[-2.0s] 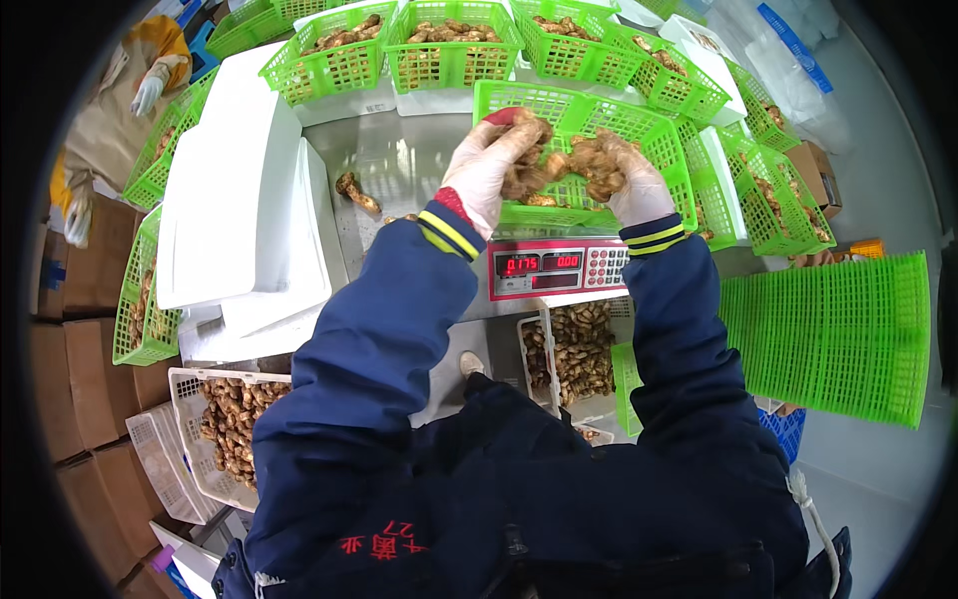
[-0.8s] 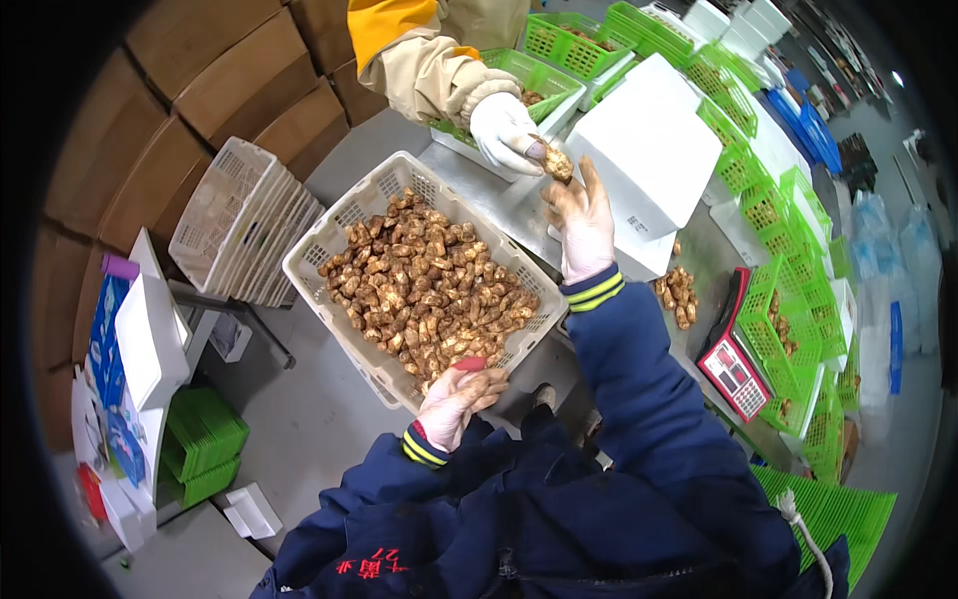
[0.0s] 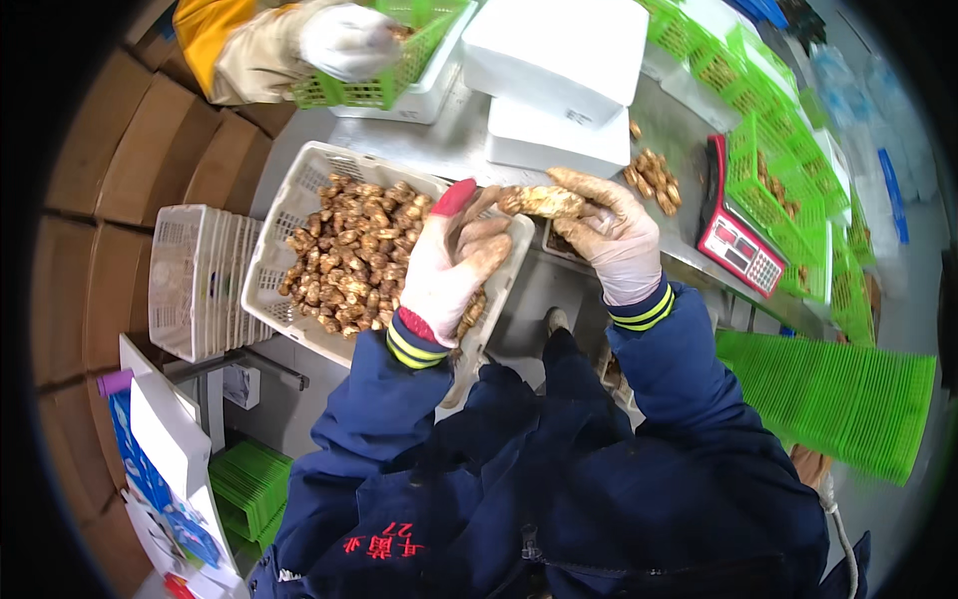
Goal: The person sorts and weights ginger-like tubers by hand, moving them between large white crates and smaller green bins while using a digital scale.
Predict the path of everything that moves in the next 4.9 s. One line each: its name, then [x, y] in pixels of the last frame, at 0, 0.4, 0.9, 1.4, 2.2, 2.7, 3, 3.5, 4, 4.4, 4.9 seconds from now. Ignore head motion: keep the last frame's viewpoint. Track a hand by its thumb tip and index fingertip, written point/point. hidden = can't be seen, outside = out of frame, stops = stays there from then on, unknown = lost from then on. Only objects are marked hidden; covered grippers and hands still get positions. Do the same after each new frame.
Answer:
pale thick tuber: [542, 201] [646, 285] [688, 343] [618, 378] [582, 350] [585, 346] [594, 342] [562, 342] [561, 354] stops
short tan tuber: hidden hidden hidden hidden [636, 345] [657, 357] [656, 365] [647, 373] hidden hidden hidden
left hand: [500, 246]/[474, 185] [601, 268]/[604, 255] [666, 353]/[663, 338] [610, 384]/[605, 381] [582, 358]/[573, 351] [587, 355]/[574, 347] [591, 350]/[583, 343] [559, 349]/[554, 338] [555, 360]/[557, 351] stops
right hand: [562, 224]/[568, 176] [625, 301]/[628, 255] [673, 356]/[671, 340] [627, 385]/[629, 379] [634, 341]/[638, 350] [658, 365]/[658, 352] [660, 363]/[653, 357] [648, 373]/[655, 376] [654, 360]/[653, 352] [662, 366]/[654, 357] [647, 361]/[647, 363]

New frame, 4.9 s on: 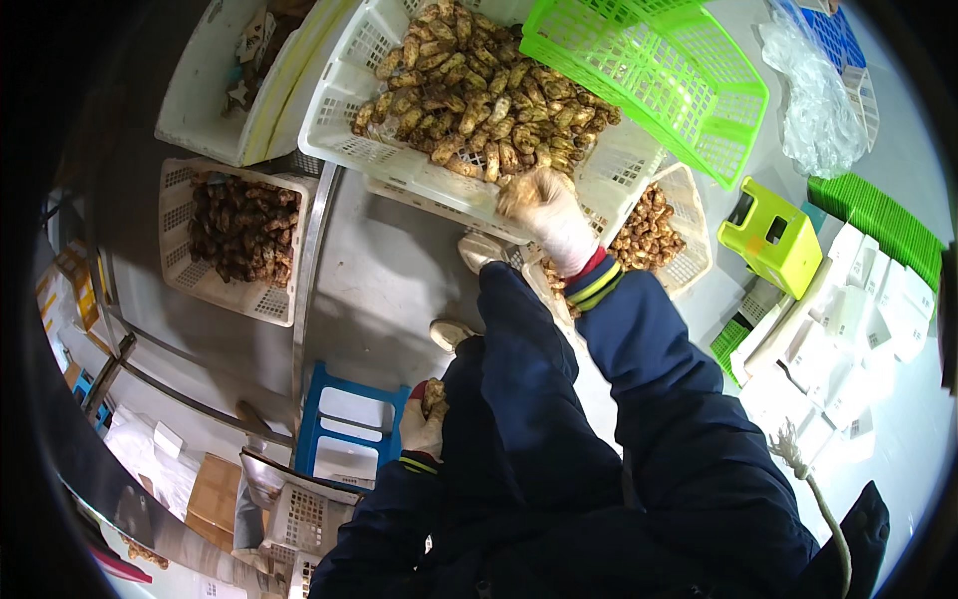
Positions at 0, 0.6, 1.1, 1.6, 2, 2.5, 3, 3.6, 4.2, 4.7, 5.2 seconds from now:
pale thick tuber: [434, 395] [432, 386] [429, 380] [434, 381] [444, 396] [235, 346] hidden hidden hidden hidden hidden
thick tan tuber: hidden hidden hidden [516, 150] [551, 216] [398, 427] [361, 501] [313, 343] hidden hidden hidden
large pale tuber: hidden hidden hidden hidden hidden hidden hidden hidden hidden [529, 184] [460, 396]
left hand: [445, 400]/[434, 385] [442, 388]/[431, 378] [437, 387]/[426, 371] [442, 388]/[428, 373] [452, 398]/[444, 385] [291, 399]/[265, 374] [378, 510]/[346, 474] [318, 343]/[305, 334] [498, 410]/[483, 386] [495, 403]/[492, 387] [421, 420]/[456, 370]
right hand: [499, 207]/[510, 192] [404, 162]/[420, 129] [519, 132]/[513, 114] [515, 157]/[520, 136] [561, 239]/[547, 178] [439, 409]/[389, 403] [359, 508]/[356, 500] [537, 293]/[531, 285] [577, 184]/[571, 177] [531, 201]/[533, 183] [485, 441]/[423, 355]

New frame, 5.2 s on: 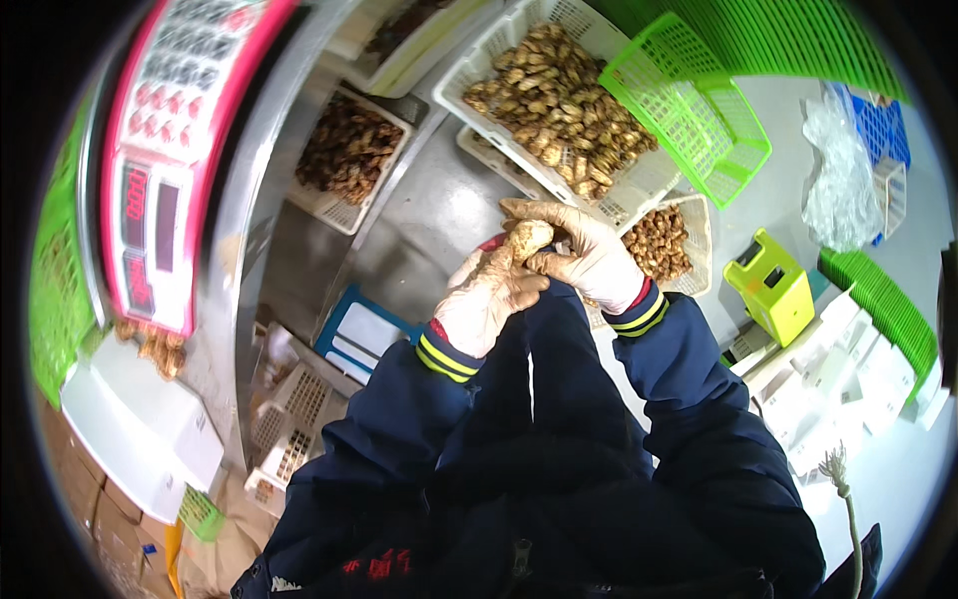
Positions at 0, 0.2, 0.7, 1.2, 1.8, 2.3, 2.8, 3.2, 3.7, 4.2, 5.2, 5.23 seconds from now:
large pale tuber: [522, 243] [447, 283] [244, 510] [230, 521] [218, 516] [217, 510] [213, 515] [216, 521] hidden hidden hidden hidden
bunch of small brown tubers: hidden hidden hidden hidden hidden hidden hidden hidden hidden [308, 461] [336, 512] [344, 514]
left hand: [493, 253]/[518, 239] [447, 312]/[413, 274] [310, 511]/[250, 481] [352, 546]/[337, 527] [373, 533]/[367, 520] [363, 529]/[361, 517] [370, 536]/[367, 527] [366, 540]/[364, 529] [355, 508]/[355, 497] [347, 508]/[343, 497] [341, 517]/[333, 502] [342, 517]/[334, 502]
right hand: [532, 266]/[514, 208] [486, 330]/[449, 215] [251, 523]/[227, 490] [220, 521]/[234, 521] [218, 521]/[216, 511] [218, 512]/[213, 505] [213, 515]/[212, 511] [212, 523]/[215, 518] [253, 500]/[264, 491] [313, 463]/[300, 458] [323, 506]/[319, 489] [318, 500]/[312, 487]

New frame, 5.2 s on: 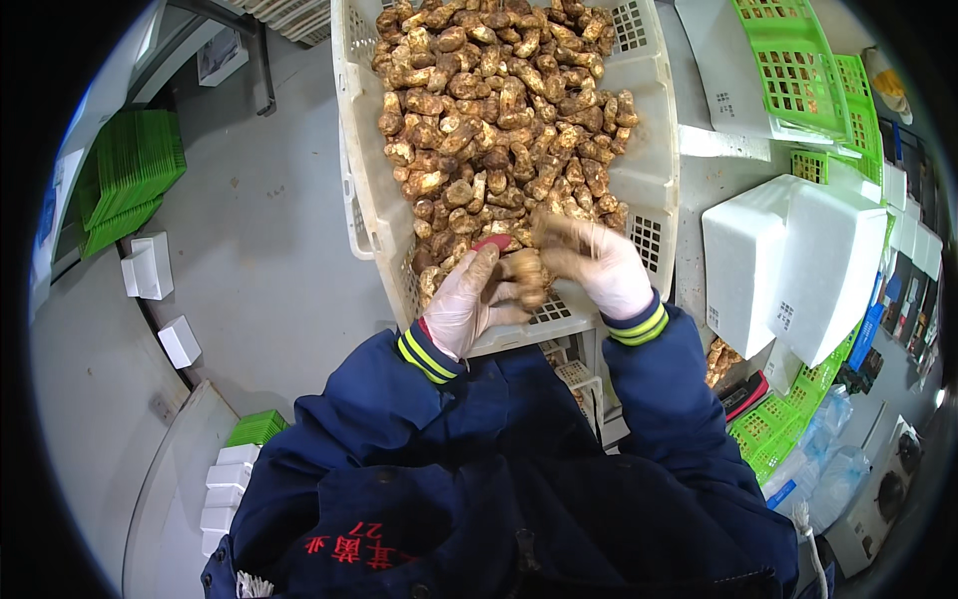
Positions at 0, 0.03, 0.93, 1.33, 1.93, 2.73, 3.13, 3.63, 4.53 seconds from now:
bunch of small brown tubers: [524, 273] [511, 279] [498, 287] [499, 278] [495, 275] [500, 270] [522, 274] [496, 272] [508, 289]
small brown tuber: hidden hidden [539, 154] [559, 198] [541, 242] [554, 248] hidden hidden hidden
small brown tuber: hidden hidden hidden hidden hidden hidden [547, 147] [539, 167] hidden
left hand: [498, 252]/[521, 247] [500, 256]/[521, 251] [526, 281]/[527, 273] [522, 277]/[526, 266] [510, 264]/[522, 250] [496, 248]/[508, 230] [509, 268]/[528, 240] [518, 269]/[513, 230] [521, 283]/[533, 253]
right hand: [548, 257]/[543, 220] [549, 235]/[549, 199] [539, 170]/[544, 148] [553, 207]/[556, 182] [552, 258]/[545, 218] [569, 245]/[555, 274] [537, 156]/[558, 140] [569, 172]/[544, 138] [598, 185]/[603, 145]

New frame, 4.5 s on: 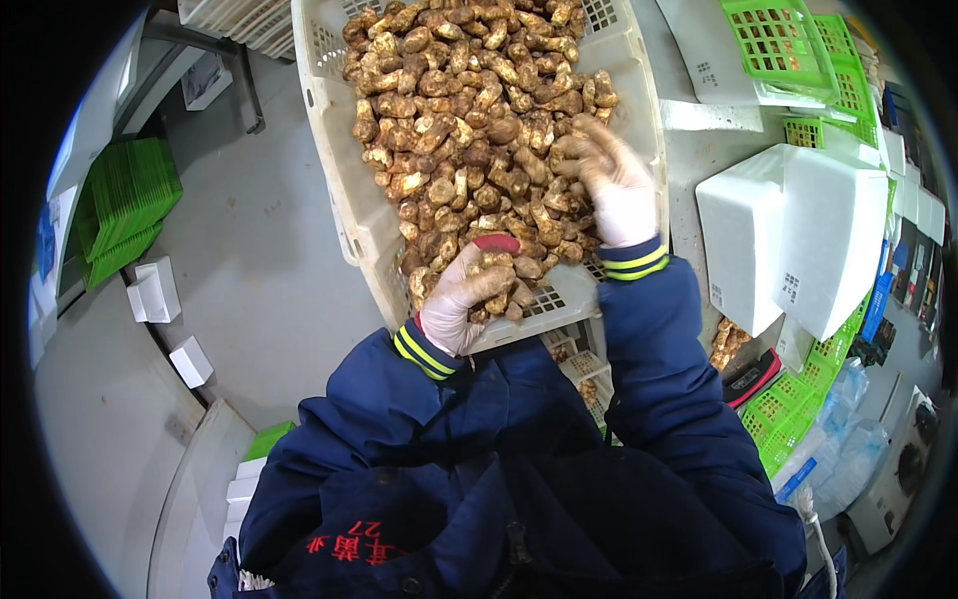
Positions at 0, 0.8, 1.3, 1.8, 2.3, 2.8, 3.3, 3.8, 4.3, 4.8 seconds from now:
bunch of small brown tubers: [494, 285] [489, 287] [484, 288] [494, 285] [502, 305] [503, 304] [501, 285] [526, 302] [528, 309] [520, 292]
slender tan tuber: hidden [551, 145] [567, 188] [522, 265] hidden hidden hidden hidden hidden hidden
stubby pale tuber: hidden hidden hidden hidden hidden [542, 174] [576, 206] [553, 291] [558, 297] [546, 267]
small brown tuber: hidden hidden hidden hidden hidden hidden hidden hidden [551, 127] [562, 165]
left hand: [505, 277]/[518, 246] [483, 252]/[506, 244] [479, 249]/[505, 248] [470, 247]/[508, 222] [477, 283]/[533, 275] [492, 275]/[536, 273] [499, 259]/[513, 235] [515, 308]/[542, 247] [522, 307]/[550, 262] [516, 282]/[539, 245]
right hand: [579, 170]/[581, 130] [572, 175]/[554, 146] [590, 163]/[556, 150] [561, 224]/[558, 185] [522, 217]/[483, 195] [545, 186]/[547, 183] [575, 214]/[567, 180] [550, 170]/[543, 145] [556, 149]/[553, 141] [556, 184]/[566, 169]

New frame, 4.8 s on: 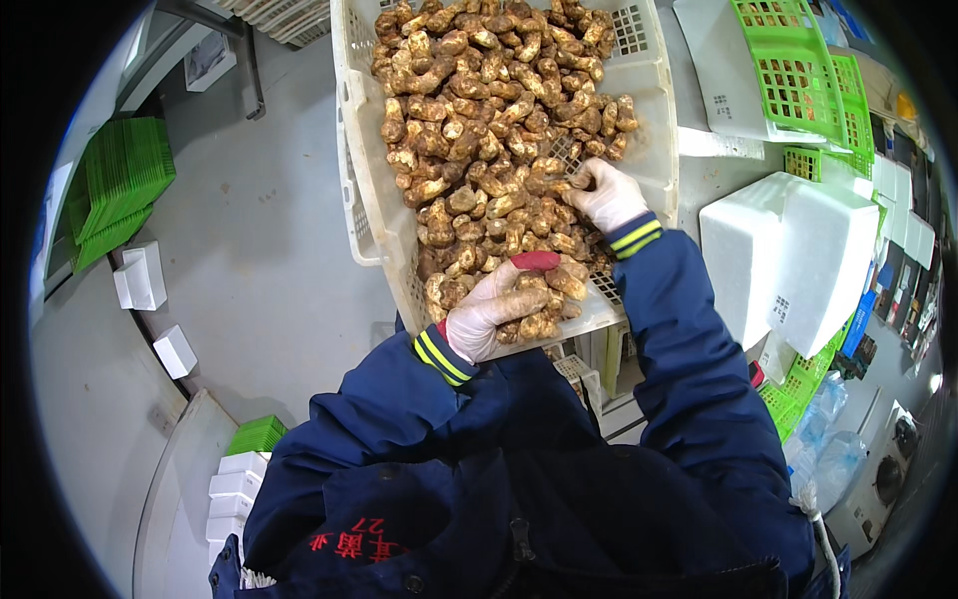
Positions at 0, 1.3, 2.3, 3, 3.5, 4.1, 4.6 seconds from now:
bunch of small brown tubers: [539, 304] [538, 294] [543, 330] [543, 325] [537, 296] [533, 295] [540, 303]
small brown tuber: [576, 180] [582, 214] hidden hidden hidden hidden hidden
slender brown tuber: hidden hidden hidden [589, 137] [589, 200] [573, 258] [575, 252]
left hand: [539, 295]/[558, 260] [522, 271]/[544, 255] [528, 327]/[580, 307] [534, 324]/[565, 295] [527, 285]/[547, 260] [519, 278]/[541, 254] [531, 286]/[554, 267]
right hand: [570, 198]/[579, 184] [586, 225]/[573, 177] [531, 178]/[532, 123] [571, 166]/[575, 147] [589, 216]/[585, 172] [570, 269]/[571, 242] [597, 271]/[571, 247]

